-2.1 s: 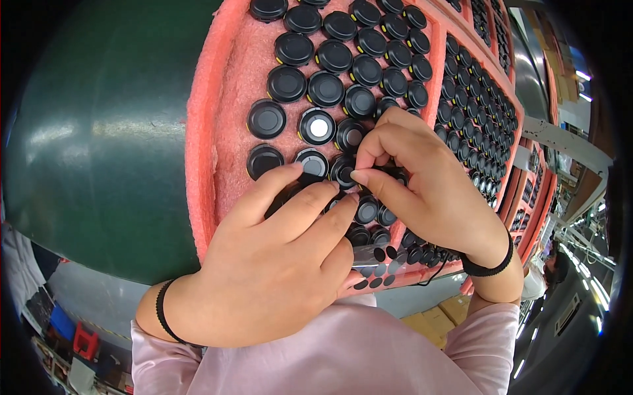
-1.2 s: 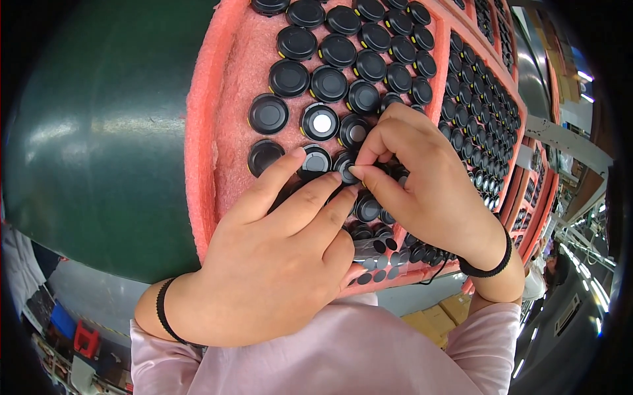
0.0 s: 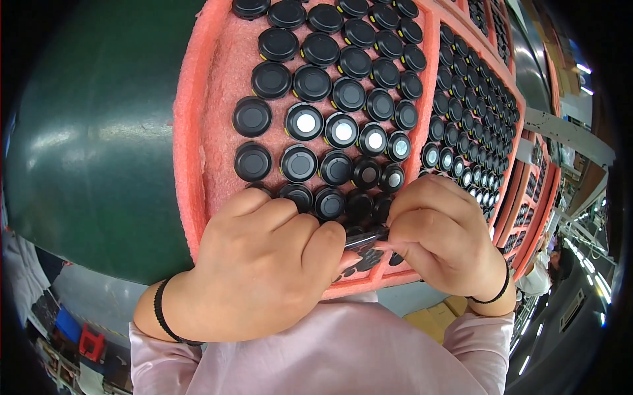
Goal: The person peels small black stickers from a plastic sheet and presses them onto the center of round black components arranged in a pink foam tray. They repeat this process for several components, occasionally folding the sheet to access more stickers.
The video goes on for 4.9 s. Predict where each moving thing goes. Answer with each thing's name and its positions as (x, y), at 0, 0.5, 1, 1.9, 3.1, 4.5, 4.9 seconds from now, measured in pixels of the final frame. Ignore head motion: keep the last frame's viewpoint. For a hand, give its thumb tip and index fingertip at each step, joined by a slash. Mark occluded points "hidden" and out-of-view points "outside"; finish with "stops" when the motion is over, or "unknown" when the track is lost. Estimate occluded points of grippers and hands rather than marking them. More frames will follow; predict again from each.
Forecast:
clear plastic sheet of black stickers: (365, 251) (365, 245) (377, 277) (376, 273) (391, 250) (388, 266) (389, 265)
small round black sticker: hidden (400, 259) (368, 176) (367, 172) (369, 164) stops
left hand: (331, 263)/(325, 237) (326, 260)/(313, 234) (337, 284)/(322, 262) (338, 279)/(319, 260) (350, 252)/(356, 237) (351, 265)/(349, 245) unknown
right hand: (384, 244)/(393, 232) (396, 253)/(408, 235) (382, 176)/(388, 170) (383, 170)/(390, 162) (404, 244)/(412, 234) (399, 181)/(406, 176) (398, 180)/(406, 174)

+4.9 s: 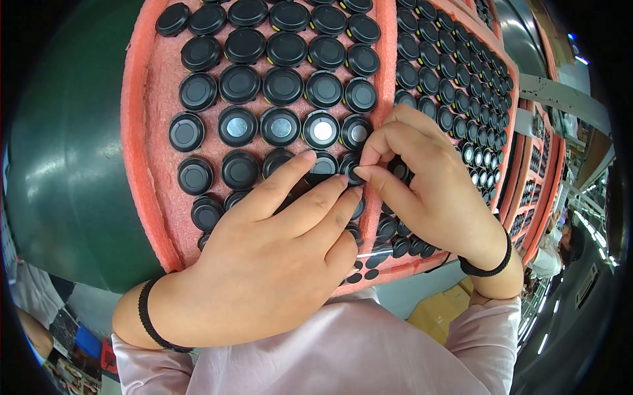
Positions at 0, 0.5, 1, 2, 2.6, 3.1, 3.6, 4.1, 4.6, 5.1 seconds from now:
clear plastic sheet of black stickers: (366, 267) (367, 266) (381, 292) (413, 309) (400, 313) (402, 305) (411, 315) (402, 314) (395, 327) (397, 328)
right hand: (371, 170)/(377, 162) (384, 166)/(398, 158) (395, 296)/(397, 267) (426, 307)/(453, 274) (415, 294)/(427, 286) (440, 284)/(434, 265) (437, 309)/(456, 290) (410, 316)/(429, 321) (404, 309)/(425, 315) (403, 307)/(424, 308)

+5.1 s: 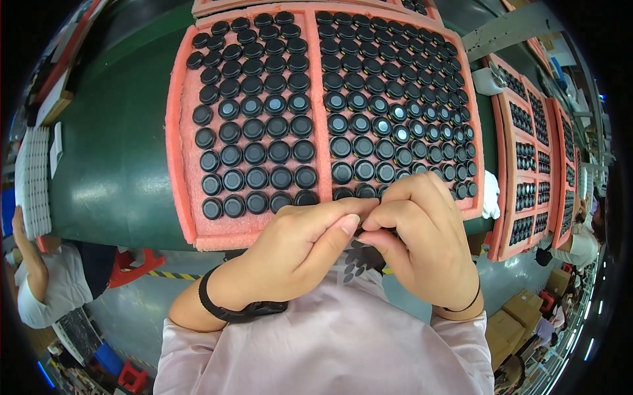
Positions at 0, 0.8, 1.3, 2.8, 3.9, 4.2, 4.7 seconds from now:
clear plastic sheet of black stickers: (358, 257) (354, 261) (353, 260) (350, 260) (344, 237) (369, 227) (367, 195)
small round black sticker: hidden hidden hidden hidden (383, 250) (361, 135) (338, 131)
left hand: (357, 228)/(374, 207) (355, 213)/(365, 212) (354, 215)/(363, 213) (343, 203)/(359, 205) (345, 220)/(346, 196) (345, 245)/(353, 211) (323, 204)/(321, 188)
right hand: (365, 238)/(375, 222) (358, 229)/(369, 218) (355, 223)/(368, 217) (353, 221)/(366, 214) (378, 256)/(395, 242) (372, 138)/(379, 133) (351, 135)/(354, 126)

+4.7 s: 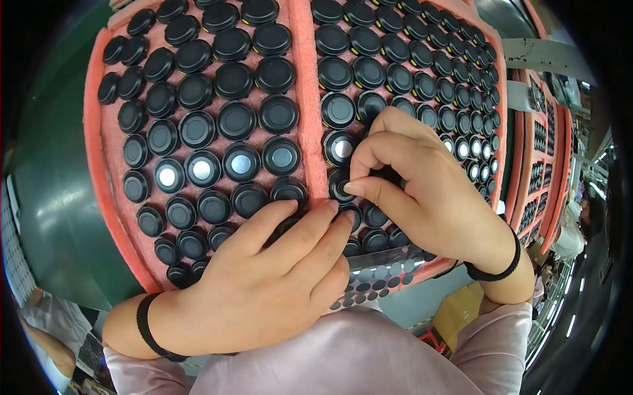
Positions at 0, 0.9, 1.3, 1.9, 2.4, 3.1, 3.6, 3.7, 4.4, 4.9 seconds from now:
clear plastic sheet of black stickers: (378, 275) (381, 270) (383, 268) (344, 312) (343, 311) (345, 312) (363, 326) (383, 314) (405, 258) (404, 258)
small round black sticker: hidden hidden hidden hidden hidden hidden (390, 300) (419, 263) (376, 181) (376, 182)
right hand: (359, 184)/(366, 176) (358, 184)/(366, 176) (375, 198)/(386, 184) (359, 287)/(366, 276) (356, 280)/(361, 272) (362, 275)/(368, 265) (391, 296)/(406, 282) (411, 258)/(426, 244) (390, 180)/(398, 174) (389, 181)/(397, 176)

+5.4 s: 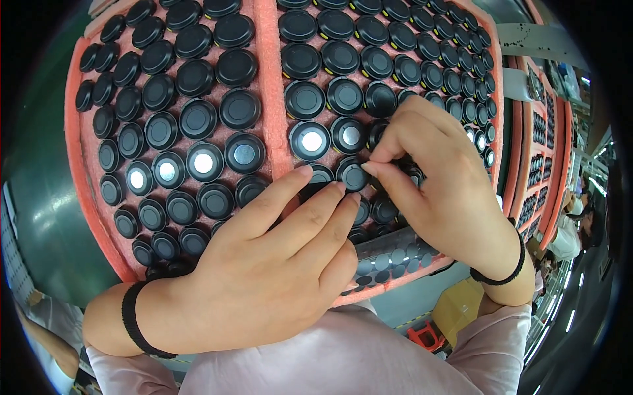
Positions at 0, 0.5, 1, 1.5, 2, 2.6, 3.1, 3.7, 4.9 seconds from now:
clear plastic sheet of black stickers: (388, 259) (418, 263) (403, 270) (401, 266) (403, 278) (405, 278) (431, 280) (417, 256) (426, 250)
small round black sticker: hidden hidden hidden hidden hidden (410, 259) (397, 182) (384, 177) (382, 175)
left hand: (329, 271)/(318, 253) (373, 292)/(378, 247) (370, 269)/(384, 239) (368, 268)/(374, 251) (361, 273)/(364, 246) (372, 276)/(368, 246) (369, 301)/(371, 270) (360, 295)/(356, 256) (364, 281)/(366, 238)
right hand: (379, 169)/(390, 161) (421, 275)/(428, 230) (412, 260)/(426, 240) (414, 251)/(424, 240) (420, 257)/(431, 243) (415, 262)/(426, 252) (408, 184)/(414, 176) (398, 177)/(404, 170) (423, 253)/(434, 237)

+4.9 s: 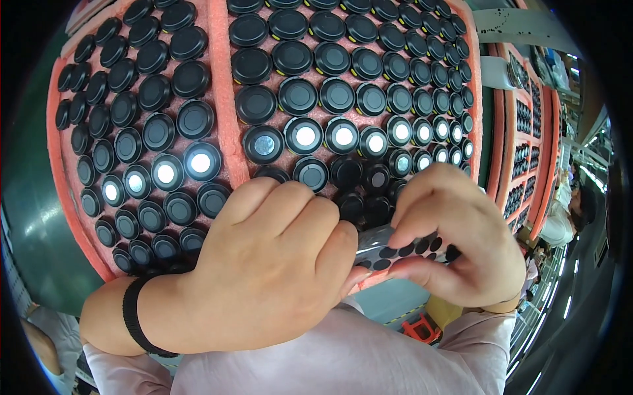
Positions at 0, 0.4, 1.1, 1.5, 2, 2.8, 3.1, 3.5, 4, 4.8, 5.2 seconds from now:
clear plastic sheet of black stickers: (396, 249) (373, 277) (375, 273) (426, 293) (403, 244) (404, 246) (406, 245) (410, 259) (386, 258) (381, 265) (384, 276)
small round black sticker: hidden hidden hidden (397, 187) (373, 181) stops
left hand: (334, 281)/(332, 238) (344, 282)/(353, 242) (345, 277)/(356, 240) (358, 306)/(371, 272) (347, 266)/(347, 246) (348, 267)/(349, 242) (349, 266)/(351, 240) (355, 289)/(369, 246) (344, 270)/(364, 234) (344, 265)/(361, 236) (350, 285)/(360, 249)
right hand: (391, 252)/(401, 235) (382, 258)/(392, 239) (389, 252)/(399, 243) (400, 199)/(413, 182) (390, 180)/(394, 173) (386, 173)/(392, 166) (399, 193)/(407, 175) (406, 287)/(410, 241) (386, 268)/(398, 229) (380, 259)/(405, 241) (411, 256)/(431, 232)

